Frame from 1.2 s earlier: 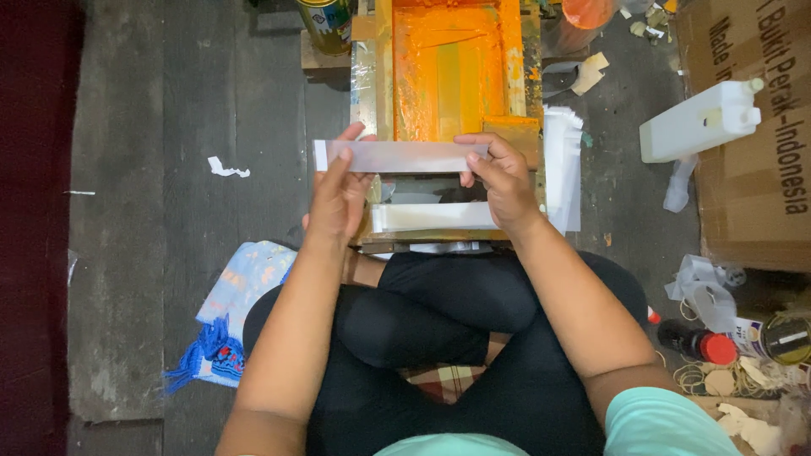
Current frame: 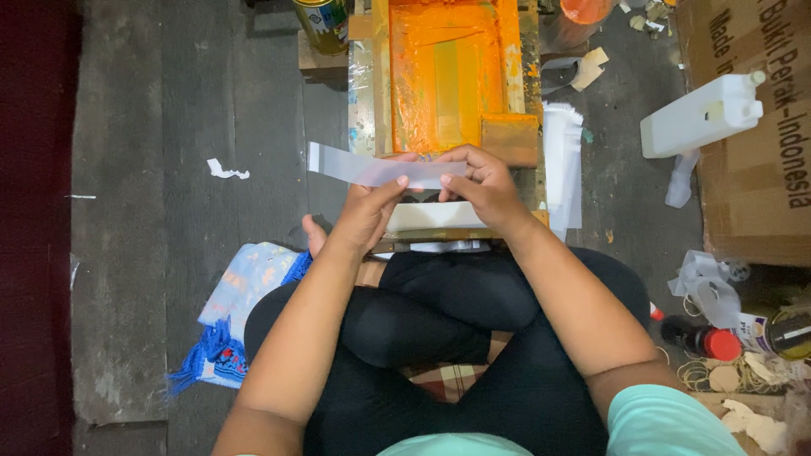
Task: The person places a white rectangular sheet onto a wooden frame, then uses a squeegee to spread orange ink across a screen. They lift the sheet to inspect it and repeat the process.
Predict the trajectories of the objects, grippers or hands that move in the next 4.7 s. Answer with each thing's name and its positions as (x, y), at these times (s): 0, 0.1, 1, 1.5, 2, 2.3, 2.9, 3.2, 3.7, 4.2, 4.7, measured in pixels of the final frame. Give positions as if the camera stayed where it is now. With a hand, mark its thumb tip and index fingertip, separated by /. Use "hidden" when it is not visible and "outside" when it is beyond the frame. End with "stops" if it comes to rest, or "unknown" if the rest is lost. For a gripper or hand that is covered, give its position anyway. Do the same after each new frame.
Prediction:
translucent white rectangular sheet: (388, 171) (389, 170) (416, 155) (421, 148) (416, 156) (404, 145) (298, 126) (298, 138) (305, 157) stops
left hand: (409, 179)/(410, 153) (406, 177)/(407, 150) (383, 168)/(379, 137) (373, 166)/(362, 132) (360, 175)/(349, 144) (346, 173)/(344, 156) (291, 182)/(277, 165) (292, 196)/(302, 180) (295, 201)/(298, 187) (290, 199)/(283, 186) (285, 193)/(280, 184)
right hand: (442, 178)/(435, 158) (447, 176)/(442, 158) (478, 152)/(472, 137) (483, 148)/(477, 131) (470, 153)/(478, 124) (466, 126)/(478, 111) (324, 87)/(312, 87) (303, 88)/(295, 95) (316, 124)/(308, 122) (330, 139)/(322, 123) (325, 146)/(324, 130)

